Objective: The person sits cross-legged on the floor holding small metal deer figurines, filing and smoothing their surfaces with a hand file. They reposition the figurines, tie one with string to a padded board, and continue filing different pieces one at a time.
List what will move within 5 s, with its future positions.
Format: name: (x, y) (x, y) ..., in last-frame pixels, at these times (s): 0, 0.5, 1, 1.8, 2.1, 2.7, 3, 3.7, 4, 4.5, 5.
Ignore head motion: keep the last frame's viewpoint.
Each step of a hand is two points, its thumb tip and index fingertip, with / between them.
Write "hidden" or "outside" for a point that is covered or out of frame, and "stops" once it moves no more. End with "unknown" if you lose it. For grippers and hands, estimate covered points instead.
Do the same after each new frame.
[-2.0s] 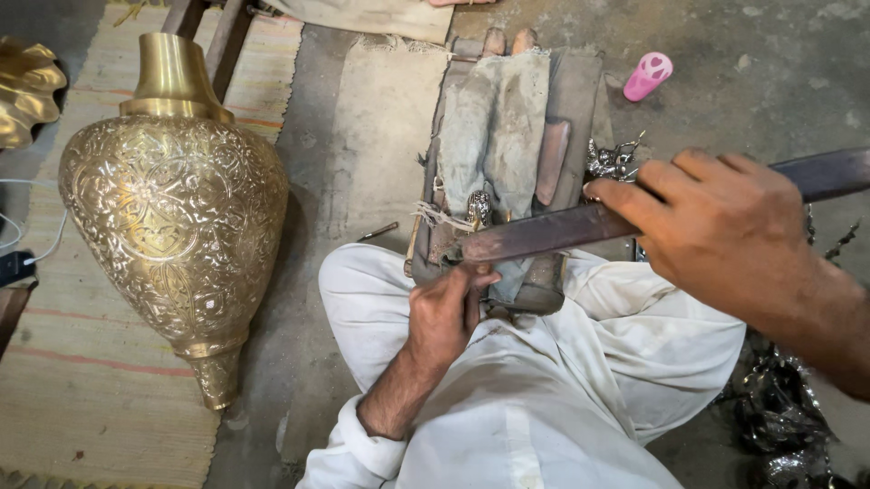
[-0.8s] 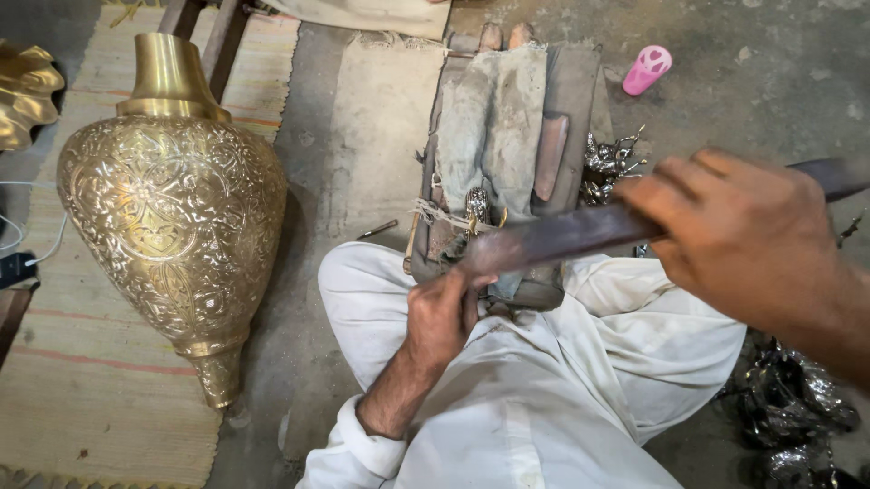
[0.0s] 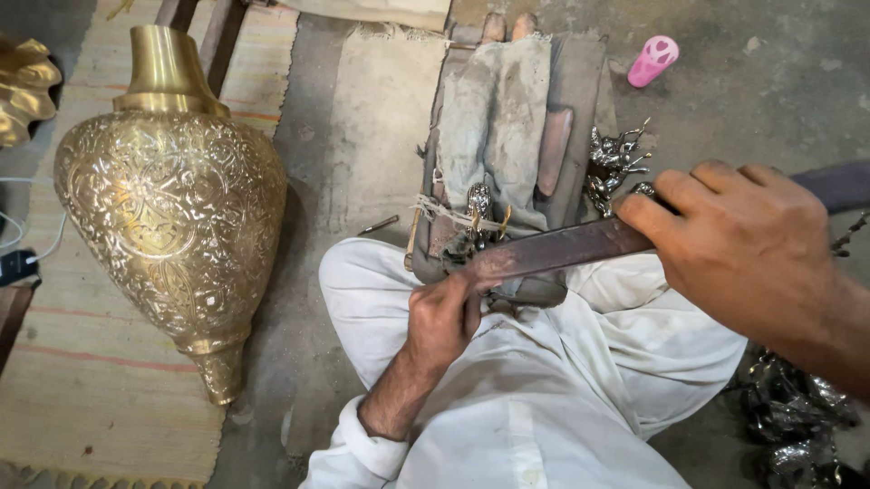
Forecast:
long dark wooden striking stick: (666, 227) (669, 230) (695, 230) (864, 163) (838, 251) (700, 249) (702, 245) (698, 250) (686, 250) (680, 257) (681, 262)
small wooden-handled chisel: hidden hidden hidden (442, 214) (499, 238) (504, 262) (504, 256) (478, 244) (495, 246) (496, 272) (496, 274)
left hand: (471, 288)/(476, 266) (477, 291)/(482, 271) (477, 290)/(486, 266) (474, 264)/(466, 234) (502, 267)/(500, 235) (476, 273)/(508, 251) (477, 272)/(501, 253) (478, 257)/(483, 245) (496, 270)/(501, 243) (477, 280)/(508, 260) (479, 277)/(506, 263)
right hand: (668, 224)/(645, 213) (670, 229)/(648, 209) (672, 234)/(646, 210) (788, 170)/(794, 144) (749, 203)/(757, 172) (686, 253)/(663, 207) (686, 252)/(680, 205) (689, 259)/(672, 216) (673, 263)/(661, 217) (697, 269)/(664, 228) (697, 268)/(674, 227)

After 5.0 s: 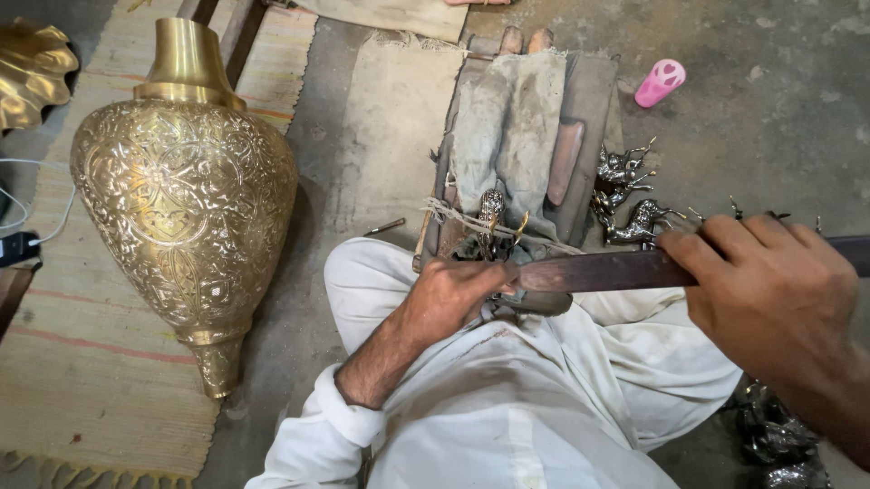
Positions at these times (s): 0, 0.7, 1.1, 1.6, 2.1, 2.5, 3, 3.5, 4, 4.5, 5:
long dark wooden striking stick: (696, 266) (707, 263) (710, 259) (710, 251) (573, 327) stops
small wooden-handled chisel: (503, 278) (514, 284) (505, 274) hidden hidden hidden (470, 190) hidden hidden hidden hidden
engraved metal deer figurine: (492, 231) (492, 231) (492, 231) (492, 231) (492, 231) (495, 221) (536, 237) (576, 190) (490, 204) stops
grey tying string: (492, 230) (492, 230) (492, 230) (492, 230) (492, 230) (497, 213) (479, 223) (466, 231) (447, 240) (511, 254) (523, 270)
left hand: (486, 281)/(513, 268) (494, 288)/(511, 272) (485, 289)/(505, 269) (477, 272)/(463, 267) (412, 248)/(426, 240) (480, 242)/(474, 216) (481, 206)/(479, 180) (486, 294)/(499, 281) (462, 277)/(470, 261) (492, 248)/(491, 233) (508, 274)/(523, 223)
right hand: (702, 281)/(681, 239) (705, 275)/(687, 248) (694, 272)/(685, 232) (694, 281)/(685, 246) (592, 329)/(603, 301) (490, 290)/(509, 246) (587, 221)/(560, 211) (600, 138)/(575, 139) (499, 187)/(511, 170) (529, 281)/(565, 238) (550, 285)/(561, 295)

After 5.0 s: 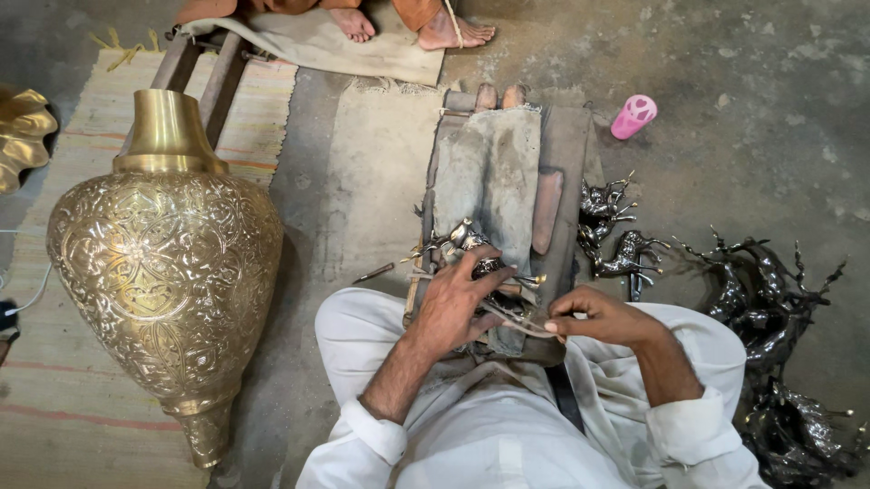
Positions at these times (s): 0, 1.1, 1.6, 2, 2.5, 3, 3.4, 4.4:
small wooden-handled chisel: hidden (450, 182) (444, 201) (412, 207) (413, 228) (415, 244) (398, 246) (346, 254)
engraved metal deer figurine: (483, 265) (475, 282) stops
grey tying string: (514, 321) (486, 285) (484, 297) (490, 293) (487, 292) (488, 293) (485, 293) (493, 288)
left hand: (500, 321)/(511, 270) (482, 192)/(431, 154) (467, 221)/(435, 195) (426, 215)/(428, 201) (436, 228)/(450, 231) (435, 228)/(426, 211) (445, 247)/(448, 235) (361, 248)/(360, 238)
right hand: (542, 330)/(554, 337) (537, 274)/(544, 279) (531, 282)/(535, 280) (583, 284)/(585, 286) (572, 311)/(600, 286) (519, 306)/(533, 279) (521, 305)/(533, 278) (578, 309)/(582, 296)

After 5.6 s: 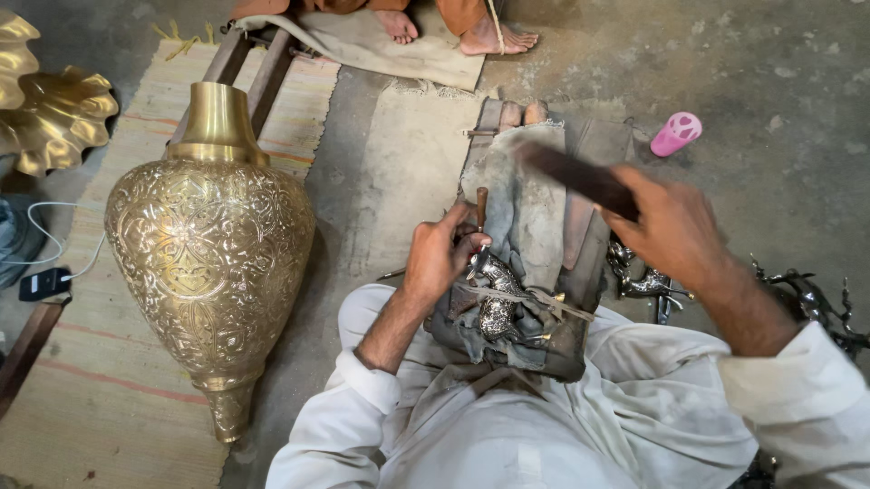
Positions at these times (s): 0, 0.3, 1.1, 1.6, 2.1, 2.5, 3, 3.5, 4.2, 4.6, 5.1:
long dark wooden striking stick: (618, 194) (613, 172) (613, 178) (617, 150) (629, 208) (642, 184) (634, 229) (627, 242) (637, 208) (634, 224) (619, 199)
small wooden-handled chisel: (481, 219) (482, 220) (477, 218) (479, 226) (489, 231) (492, 236) (499, 242) (500, 245) (497, 221) (499, 226) (483, 220)
left hand: (490, 236)/(473, 217) (490, 237)/(475, 218) (486, 239)/(471, 220) (486, 243)/(475, 224) (492, 250)/(486, 227) (489, 256)/(486, 234) (486, 259)/(494, 238) (486, 261)/(494, 238) (491, 245)/(493, 223) (495, 248)/(495, 227) (480, 246)/(475, 221)
right hand: (605, 215)/(614, 182) (606, 193)/(586, 156) (610, 191)/(590, 161) (602, 177)/(621, 145) (626, 226)/(620, 192) (620, 214)/(647, 182) (630, 250)/(630, 218) (624, 254)/(631, 226) (619, 231)/(635, 207) (627, 239)/(627, 214) (611, 217)/(621, 187)

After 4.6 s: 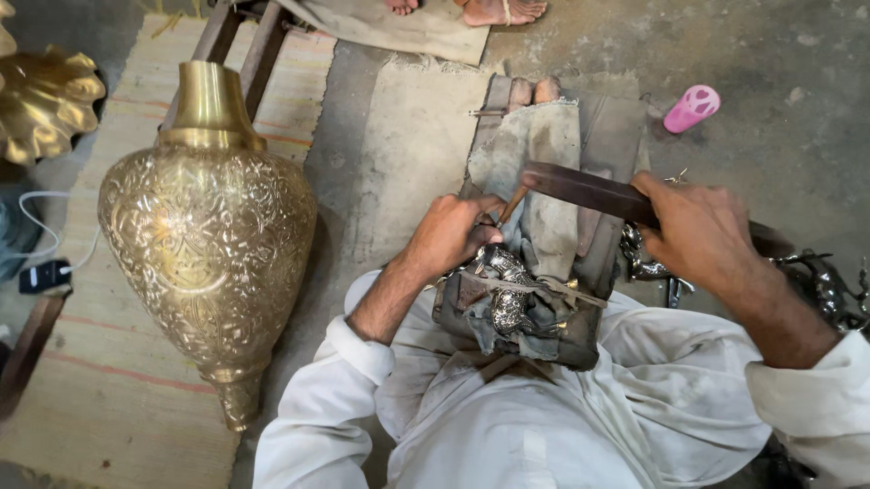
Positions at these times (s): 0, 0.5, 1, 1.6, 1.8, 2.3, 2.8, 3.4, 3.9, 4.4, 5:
long dark wooden striking stick: (652, 209) (639, 183) (630, 162) (625, 153) (593, 140) (601, 145) (616, 185) (643, 163) (652, 175) (649, 170) (643, 189)
small wooden-handled chisel: (508, 211) (491, 205) (481, 209) (472, 216) (467, 222) (464, 230) (488, 202) (493, 204) (501, 203) (503, 204) (503, 211)
left hand: (504, 234)/(504, 212) (489, 232)/(483, 206) (489, 232)/(476, 214) (481, 233)/(470, 215) (482, 235)/(467, 221) (478, 239)/(462, 230) (502, 219)/(491, 204) (501, 223)/(488, 202) (503, 224)/(498, 198) (501, 228)/(496, 202) (503, 233)/(498, 206)
right hand: (641, 223)/(642, 196) (625, 200)/(637, 168) (626, 186)/(621, 149) (609, 171)/(580, 142) (591, 163)/(565, 123) (580, 171)/(545, 133) (596, 206)/(599, 170) (629, 180)/(622, 146) (642, 194)/(631, 155) (630, 186)/(637, 154) (632, 204)/(630, 174)

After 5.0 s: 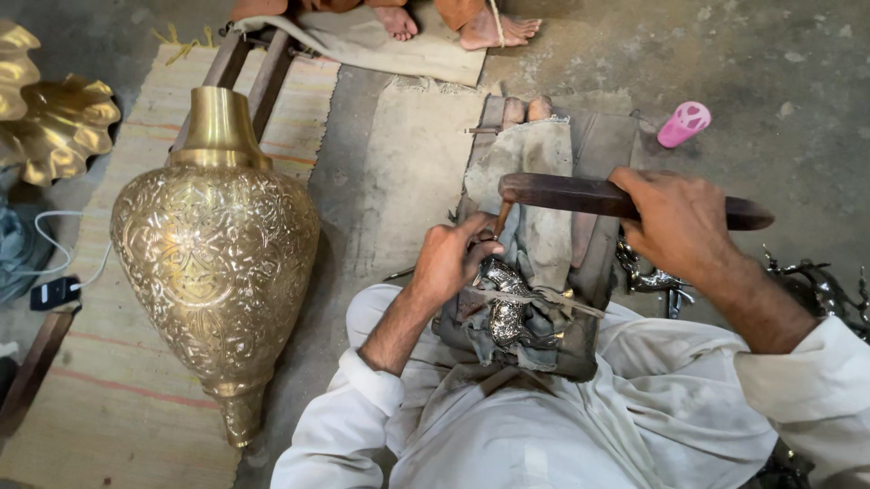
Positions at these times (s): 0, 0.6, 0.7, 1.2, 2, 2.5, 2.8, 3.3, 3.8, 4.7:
long dark wooden striking stick: (636, 201) (635, 196) (634, 210) (635, 210) (647, 229) (663, 254) (655, 382) hidden hidden hidden
small wooden-handled chisel: (500, 224) (501, 231) (501, 234) (505, 241) (502, 245) (425, 223) (401, 256) (405, 251) (408, 246) (434, 279)
left hand: (501, 246)/(495, 220) (502, 251)/(492, 229) (502, 254)/(493, 234) (502, 257)/(500, 238) (480, 267)/(493, 245) (440, 233)/(432, 225) (412, 260)/(417, 248) (463, 242)/(463, 242) (428, 226)/(425, 212) (461, 291)/(455, 269)
right hand: (626, 216)/(622, 187) (623, 219)/(633, 193) (625, 226)/(626, 194) (632, 234)/(635, 207) (630, 231)/(642, 209) (645, 272)/(658, 250) (643, 369)/(659, 350) (563, 304)/(573, 297) (589, 274)/(601, 290) (623, 328)/(629, 306)

